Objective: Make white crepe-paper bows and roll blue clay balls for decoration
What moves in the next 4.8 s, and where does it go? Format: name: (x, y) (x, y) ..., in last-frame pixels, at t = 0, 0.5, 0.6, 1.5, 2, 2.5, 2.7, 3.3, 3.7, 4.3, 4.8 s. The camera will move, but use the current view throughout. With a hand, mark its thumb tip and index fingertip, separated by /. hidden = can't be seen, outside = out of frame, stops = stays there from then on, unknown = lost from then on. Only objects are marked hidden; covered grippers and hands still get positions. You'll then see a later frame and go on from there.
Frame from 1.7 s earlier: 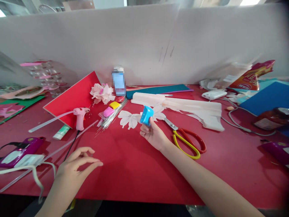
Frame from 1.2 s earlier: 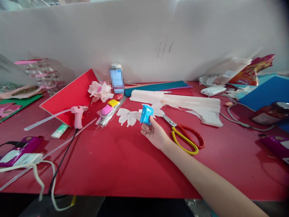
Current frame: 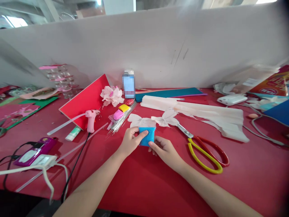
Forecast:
plastic bag of blue clay: (147, 135) (148, 139) (148, 138) (145, 130) (151, 138) (151, 141) (150, 143) (151, 140) (153, 137) (149, 136) (148, 140)
left hand: (149, 131)/(145, 138) (155, 138)/(144, 144) (154, 138)/(143, 144) (149, 132)/(146, 135) (154, 141)/(146, 145) (154, 141)/(147, 148) (154, 142)/(144, 149) (151, 134)/(148, 143) (150, 132)/(151, 134) (153, 141)/(150, 128) (148, 142)/(152, 134)
right hand: (148, 141)/(149, 146) (148, 143)/(154, 153) (148, 142)/(153, 152) (152, 136)/(151, 146) (154, 135)/(152, 142) (154, 135)/(150, 140) (155, 135)/(152, 143) (153, 133)/(151, 141) (155, 132)/(152, 137) (155, 132)/(153, 135) (150, 136)/(153, 142)

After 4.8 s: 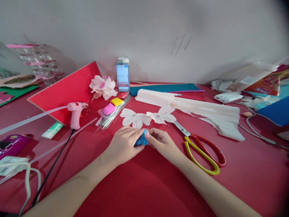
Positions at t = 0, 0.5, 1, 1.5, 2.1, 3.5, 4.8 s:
left hand: (142, 141)/(146, 132) (141, 141)/(147, 141) (141, 142)/(142, 141) (139, 139)/(140, 133) (151, 151)/(138, 153) (143, 142)/(134, 150) (145, 141)/(136, 149)
right hand: (144, 134)/(147, 141) (140, 143)/(151, 149) (143, 140)/(149, 152) (146, 139)/(148, 146) (144, 147)/(148, 149) (145, 140)/(152, 151) (147, 142)/(151, 152)

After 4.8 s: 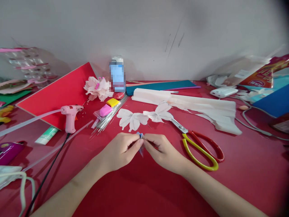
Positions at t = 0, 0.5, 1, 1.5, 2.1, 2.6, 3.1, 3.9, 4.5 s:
plastic bag of blue clay: (141, 138) (142, 137) (142, 139) (138, 139) (138, 139) (139, 142) (140, 143) (135, 138) (129, 128)
small blue clay ball: hidden hidden hidden hidden hidden hidden hidden (152, 130) (154, 121)
left hand: (142, 142)/(132, 150) (139, 144)/(129, 151) (147, 155)/(145, 127) (138, 140)/(142, 132) (140, 140)/(140, 132) (141, 143)/(141, 137) (142, 143)/(142, 137) (137, 138)/(137, 132) (127, 129)/(127, 123)
right hand: (143, 143)/(148, 152) (147, 145)/(153, 154) (149, 138)/(148, 147) (150, 138)/(151, 145) (143, 138)/(142, 135) (141, 143)/(139, 138) (142, 141)/(140, 138) (152, 127)/(154, 130) (157, 121)/(157, 122)

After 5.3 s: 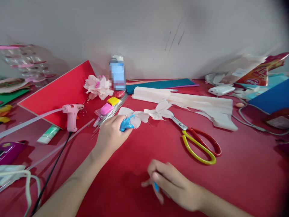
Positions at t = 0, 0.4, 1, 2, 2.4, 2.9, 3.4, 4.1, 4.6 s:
plastic bag of blue clay: (127, 124) (115, 114) (76, 85) (125, 120) (126, 122) (129, 124) (133, 131) (138, 135) (146, 142)
small blue clay ball: (156, 187) (112, 205) (129, 137) (148, 133) (154, 131) (154, 129) (153, 129) (141, 139) (141, 139)
left hand: (128, 125)/(127, 118) (119, 118)/(117, 111) (92, 92)/(86, 90) (132, 119)/(130, 122) (133, 121)/(129, 124) (135, 124)/(132, 127) (138, 130)/(136, 131) (138, 134)/(140, 130) (143, 137)/(146, 137)
right hand: (157, 154)/(158, 164) (119, 178)/(120, 190) (121, 140)/(127, 148) (147, 135)/(144, 131) (153, 127)/(154, 127) (156, 128)/(153, 124) (153, 131)/(148, 127) (153, 136)/(147, 131) (146, 141)/(144, 140)

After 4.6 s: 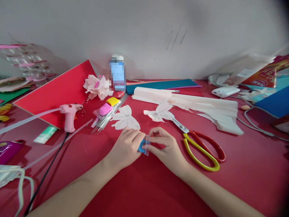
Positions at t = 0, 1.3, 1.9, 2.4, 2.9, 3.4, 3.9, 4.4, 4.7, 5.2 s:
plastic bag of blue clay: (144, 145) (126, 129) (126, 129) (126, 129) (126, 129) (127, 131) (157, 170) (140, 148) (130, 136) (143, 147)
small blue clay ball: hidden (159, 125) (157, 131) (156, 130) (160, 138) (161, 138) (152, 145) (155, 145) (155, 145) hidden
left hand: (141, 140)/(145, 140) (125, 129)/(129, 124) (124, 130)/(128, 124) (124, 129)/(128, 124) (125, 129)/(128, 125) (127, 131)/(130, 127) (156, 162)/(162, 161) unknown
right hand: (144, 144)/(142, 143) (160, 125)/(155, 119) (158, 127)/(155, 130) (158, 131)/(156, 123) (158, 135)/(154, 120) (163, 123)/(154, 119) (163, 123)/(147, 125) (162, 133)/(154, 125) (157, 150)/(152, 128) (151, 147)/(145, 126)

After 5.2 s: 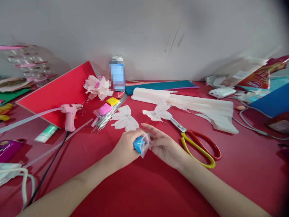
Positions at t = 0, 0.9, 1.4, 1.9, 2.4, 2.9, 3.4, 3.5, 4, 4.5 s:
plastic bag of blue clay: (141, 145) (141, 144) (143, 141) (137, 136) (134, 134) (134, 133) (140, 140) (141, 140) (113, 119) (105, 122)
small blue clay ball: hidden hidden hidden (152, 131) (154, 136) hidden hidden hidden hidden (154, 141)
left hand: (144, 146)/(148, 145) (137, 140)/(140, 143) (138, 139)/(140, 141) (134, 136)/(135, 136) (132, 134)/(132, 136) (132, 134)/(133, 133) (137, 140)/(142, 137) (138, 140)/(142, 137) (117, 121)/(113, 112) (153, 149)/(155, 138)
right hand: (150, 145)/(144, 125) (142, 145)/(139, 148) (146, 136)/(146, 141) (152, 130)/(148, 127) (153, 130)/(149, 128) (155, 133)/(151, 136) (143, 140)/(142, 145) (143, 139)/(143, 145) (153, 129)/(159, 144) (151, 131)/(145, 127)

